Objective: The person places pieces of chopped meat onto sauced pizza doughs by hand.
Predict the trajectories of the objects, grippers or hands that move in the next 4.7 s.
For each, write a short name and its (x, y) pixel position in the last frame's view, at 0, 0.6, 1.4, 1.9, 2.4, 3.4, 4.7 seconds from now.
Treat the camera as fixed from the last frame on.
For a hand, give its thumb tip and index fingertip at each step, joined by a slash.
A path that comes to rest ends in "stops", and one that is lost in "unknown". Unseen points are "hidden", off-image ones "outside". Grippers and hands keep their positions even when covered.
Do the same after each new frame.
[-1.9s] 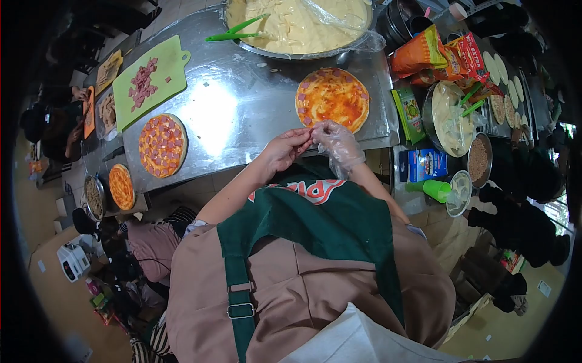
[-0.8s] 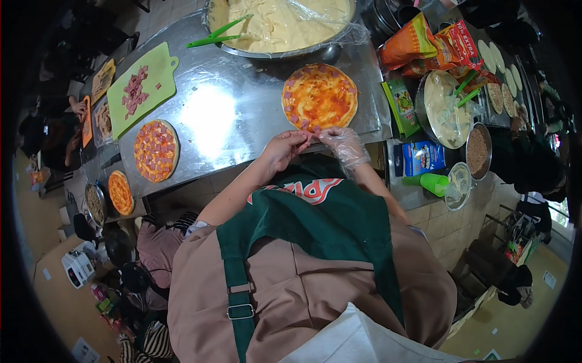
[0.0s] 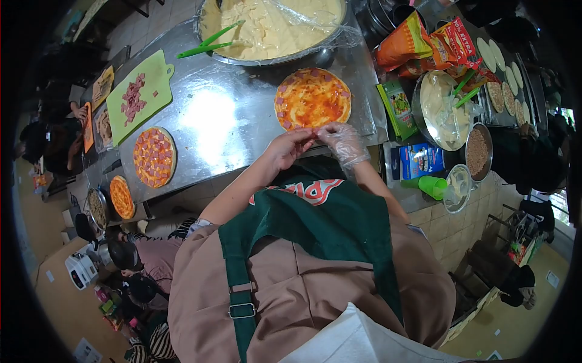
handful of chopped pink meat: (301, 143) (304, 129) (299, 131) (310, 131) (301, 133) (301, 128) (286, 130)
left hand: (307, 131)/(309, 131) (287, 104)/(315, 112) (296, 111)/(309, 112) (293, 101)/(323, 112) (299, 111)/(314, 113) (280, 101)/(308, 103) (279, 109)/(291, 106)
right hand: (321, 133)/(321, 133) (327, 122)/(329, 120) (346, 118)/(348, 117) (323, 124)/(321, 117) (354, 107)/(356, 108) (321, 112)/(322, 111) (297, 113)/(299, 112)

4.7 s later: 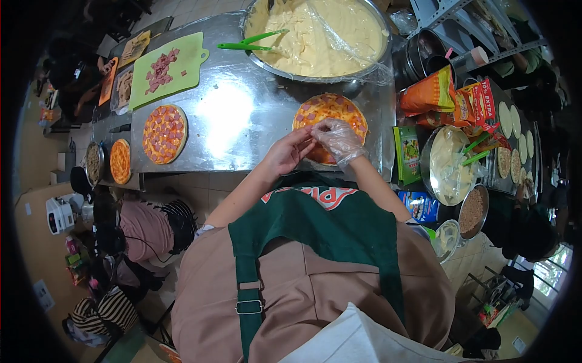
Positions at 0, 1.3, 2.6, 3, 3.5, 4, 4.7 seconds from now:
left hand: (298, 126)/(310, 126) (297, 134)/(299, 133) (250, 122)/(267, 112) (250, 121)/(274, 110) (253, 115)/(280, 106) (202, 140)/(214, 129) (126, 127)/(129, 122)
right hand: (314, 134)/(316, 134) (306, 138)/(308, 138) (335, 115)/(338, 116) (329, 112)/(332, 108) (315, 133)/(315, 133) (312, 133)/(316, 132) (171, 71)/(176, 56)

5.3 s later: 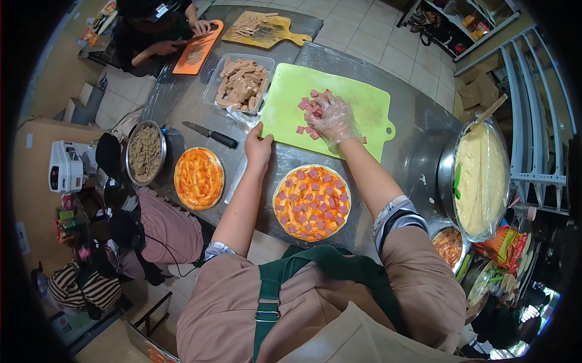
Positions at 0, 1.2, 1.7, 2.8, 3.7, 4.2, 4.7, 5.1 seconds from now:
handful of chopped pink meat: (315, 109) (353, 147) (389, 211) (422, 256) (427, 271) (429, 267) (427, 270) (431, 274)
left hand: (272, 135)/(261, 124) (345, 126)/(362, 124) (394, 192)/(408, 191) (426, 242)/(434, 245) (434, 259)/(440, 264) (437, 255)/(443, 258) (436, 257)/(442, 262) (438, 262)/(443, 268)
right hand: (310, 113)/(319, 94) (348, 151)/(354, 142) (413, 224)/(412, 213) (457, 247)/(455, 249) (448, 266)/(447, 265) (457, 260)/(457, 259) (439, 277)/(439, 273) (442, 278)/(439, 275)

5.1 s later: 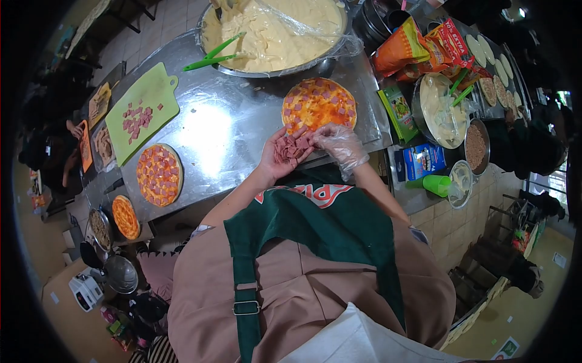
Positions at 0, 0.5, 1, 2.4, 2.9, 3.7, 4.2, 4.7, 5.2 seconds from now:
handful of chopped pink meat: (292, 145) (271, 147) (269, 144) (268, 146) (265, 145) (263, 146) (262, 146) (260, 146) (265, 141)
left hand: (287, 127)/(307, 127) (266, 129)/(285, 125) (263, 126)/(282, 122) (262, 128)/(281, 123) (258, 128)/(276, 123) (256, 128)/(274, 123) unknown
right hand: (314, 138)/(316, 138) (339, 122)/(344, 120) (331, 129)/(335, 127) (325, 123)/(333, 123) (324, 121)/(329, 121) (316, 129)/(315, 127) (315, 126)/(316, 125) (309, 108)/(314, 105) (283, 134)/(281, 127)

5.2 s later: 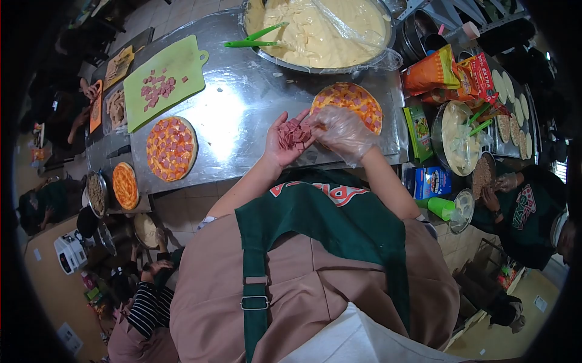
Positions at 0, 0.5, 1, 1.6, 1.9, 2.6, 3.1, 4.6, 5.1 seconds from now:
handful of chopped pink meat: (293, 134) (294, 134) (297, 133) (309, 143) (306, 149) stops
left hand: (286, 113)/(309, 110) (290, 113)/(311, 110) (295, 114)/(317, 110) (311, 125)/(320, 131) (312, 131)/(315, 137) (315, 128)/(319, 136) stops
right hand: (315, 131)/(313, 124) (318, 129)/(318, 128) (307, 139)/(307, 133) (323, 130)/(324, 127) (322, 136)/(323, 132) (325, 131)/(323, 130) (324, 134)/(324, 131) (353, 112)/(358, 111) (323, 137)/(321, 132)

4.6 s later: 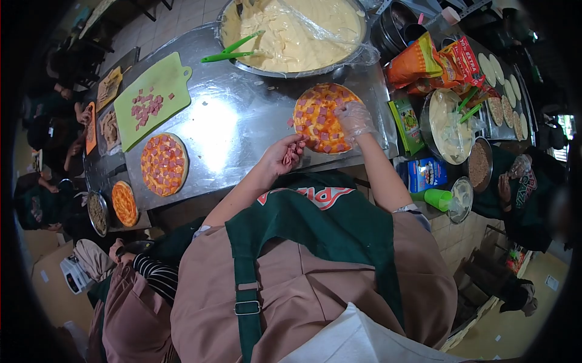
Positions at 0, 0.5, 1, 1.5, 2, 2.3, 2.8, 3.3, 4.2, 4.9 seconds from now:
handful of chopped pink meat: (292, 154) (294, 152) (287, 147) (281, 146) (287, 150) (296, 154) (296, 157) (291, 158) (261, 155) (261, 154)
left hand: (299, 135)/(307, 139) (299, 132)/(305, 141) (288, 129)/(301, 132) (280, 128)/(291, 125) (292, 129)/(300, 130) (306, 131)/(309, 137) (307, 136)/(307, 142) (303, 138)/(304, 144) (264, 136)/(268, 136) (265, 135)/(269, 136)
right hand: (336, 112)/(340, 111) (306, 140)/(304, 135) (339, 122)/(341, 123) (345, 116)/(353, 116) (348, 121)/(349, 111) (320, 129)/(317, 125) (321, 141)/(317, 137) (337, 129)/(338, 130) (296, 121)/(297, 121) (355, 103)/(355, 102)

